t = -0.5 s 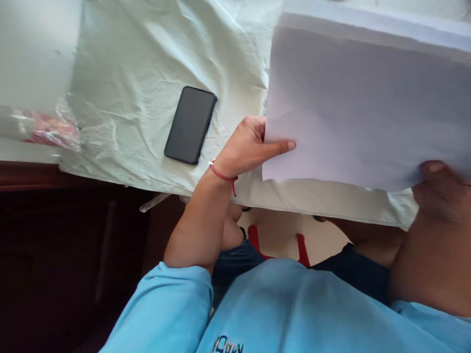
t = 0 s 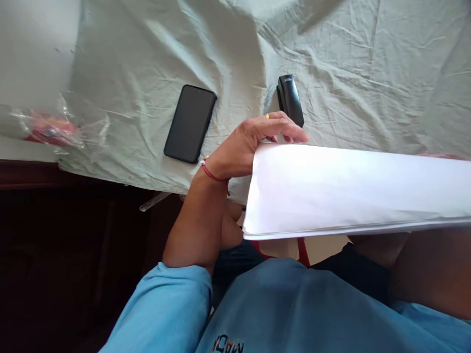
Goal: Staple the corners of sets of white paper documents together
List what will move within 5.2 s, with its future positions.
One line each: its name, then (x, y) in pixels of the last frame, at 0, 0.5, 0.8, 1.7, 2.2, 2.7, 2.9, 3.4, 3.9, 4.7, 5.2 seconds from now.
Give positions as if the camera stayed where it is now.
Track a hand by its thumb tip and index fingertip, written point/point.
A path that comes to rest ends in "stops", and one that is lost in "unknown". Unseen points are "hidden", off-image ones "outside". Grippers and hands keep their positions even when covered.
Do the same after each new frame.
stack of white paper documents: (361, 189) (365, 148) (351, 144) (357, 181) (360, 178) (360, 177) (361, 176) (358, 176) (358, 177) (358, 184) (371, 144)
left hand: (296, 160)/(302, 151) (292, 152)/(288, 158) (283, 119)/(270, 134) (281, 143)/(284, 147) (284, 141)/(285, 140) (279, 136)/(282, 125) (286, 130)/(282, 119) (287, 130)/(306, 122) (280, 128)/(300, 135) (294, 98)/(286, 111) (305, 121)/(290, 125)
right hand: (405, 145)/(401, 140) (390, 166)/(407, 157) (379, 173)/(391, 162) (400, 173)/(397, 166) (405, 171)/(402, 165) (404, 172)/(402, 164) (407, 171)/(404, 163) (407, 170)/(403, 162) (405, 169)/(402, 163) (409, 170)/(411, 165) (435, 153)/(442, 168)

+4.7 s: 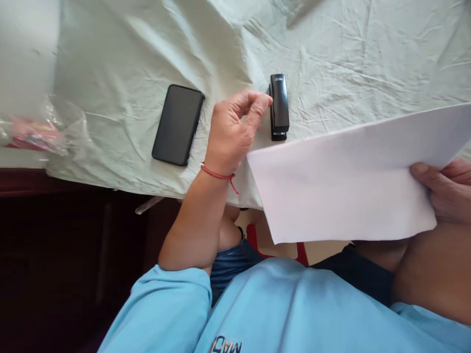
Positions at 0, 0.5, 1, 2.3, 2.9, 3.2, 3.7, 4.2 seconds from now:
stack of white paper documents: (353, 182) (365, 142) (364, 138) (367, 145) (368, 133) (356, 126) (352, 126) (358, 120)
left hand: (279, 95)/(274, 109) (291, 120)/(280, 124) (288, 127)/(272, 147) (287, 151)/(280, 152) (290, 136)/(267, 151) (294, 143)/(275, 149) (293, 145)/(272, 149) (294, 149)/(273, 153)
right hand: (405, 168)/(408, 162) (432, 149)/(440, 164) (423, 150)/(425, 144) (425, 156)/(431, 145) (436, 155)/(439, 143) (422, 150)/(425, 143) (414, 150)/(421, 136) (420, 147)/(424, 139)

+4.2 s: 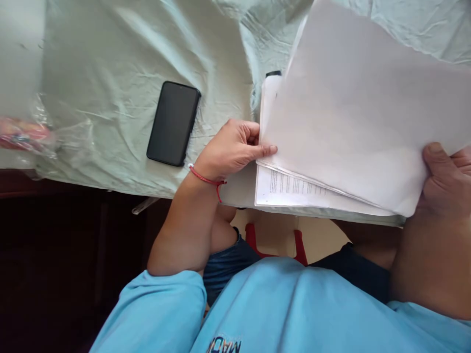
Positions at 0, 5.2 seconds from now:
stack of white paper documents: (359, 120) (366, 132)
left hand: (294, 149)/(271, 153) (300, 132)/(275, 150)
right hand: (422, 148)/(426, 139) (432, 154)/(443, 149)

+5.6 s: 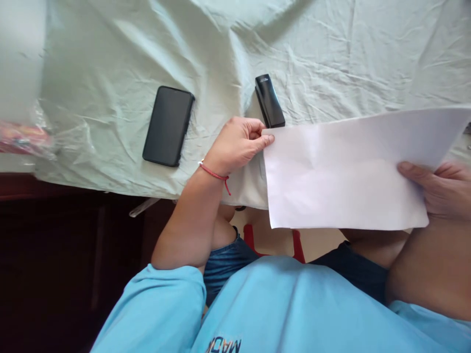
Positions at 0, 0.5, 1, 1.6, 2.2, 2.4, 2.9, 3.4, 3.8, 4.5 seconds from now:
stack of white paper documents: (350, 174) (351, 176) (350, 174) (350, 175) (351, 173) (350, 173) (346, 182) (345, 168) (338, 157) (337, 143)
black stapler: (269, 101) (269, 101) (269, 101) (272, 103) (271, 105) (272, 104) (259, 81) stops
left hand: (273, 139)/(267, 147) (268, 142)/(267, 134) (268, 108)/(269, 108) (276, 124)/(289, 122) (275, 126)/(287, 129) (272, 126)/(286, 122) (279, 107)/(280, 108) (275, 112)/(264, 122) (263, 125)/(245, 136) (271, 130)/(250, 145)
right hand: (393, 170)/(395, 169) (390, 171)/(391, 172) (389, 169)/(391, 168) (387, 170)/(391, 169) (385, 175)/(390, 168) (386, 175)/(392, 166) (386, 175)/(392, 173) (391, 164)/(395, 162) (390, 156)/(390, 149) (392, 147)/(401, 135)

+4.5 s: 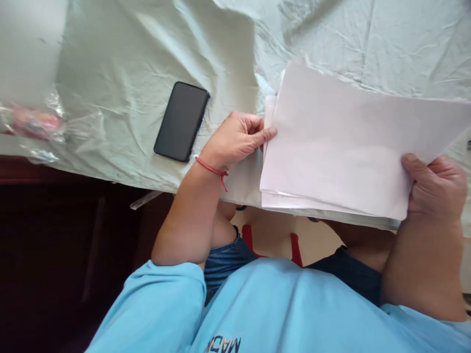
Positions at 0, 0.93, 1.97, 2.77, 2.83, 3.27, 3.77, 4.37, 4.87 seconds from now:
left hand: (285, 133)/(263, 146) (288, 126)/(272, 140) (286, 120)/(272, 131) (288, 125)/(258, 143) (290, 126)/(258, 143) (286, 136)/(262, 143) (284, 127)/(255, 142) (288, 140)/(264, 138) (280, 117)/(262, 129)
right hand: (400, 158)/(408, 146) (396, 159)/(401, 149) (393, 162)/(399, 154) stops

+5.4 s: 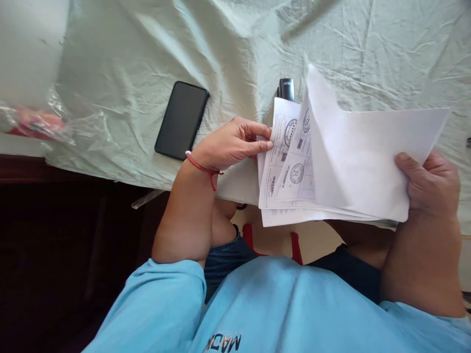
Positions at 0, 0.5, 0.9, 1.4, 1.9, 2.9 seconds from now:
stack of white paper documents: (344, 161) (345, 150) (344, 156) (347, 153) (350, 154) (346, 156)
left hand: (278, 148)/(270, 147) (272, 139)/(265, 136) (268, 124)/(267, 113) (274, 129)/(265, 130) (271, 135)/(272, 140) (275, 119)/(255, 140)
right hand: (392, 158)/(398, 145) (395, 159)/(403, 150) (393, 163)/(399, 160) (397, 160)/(403, 153) (404, 158)/(407, 156) (406, 153)/(413, 154)

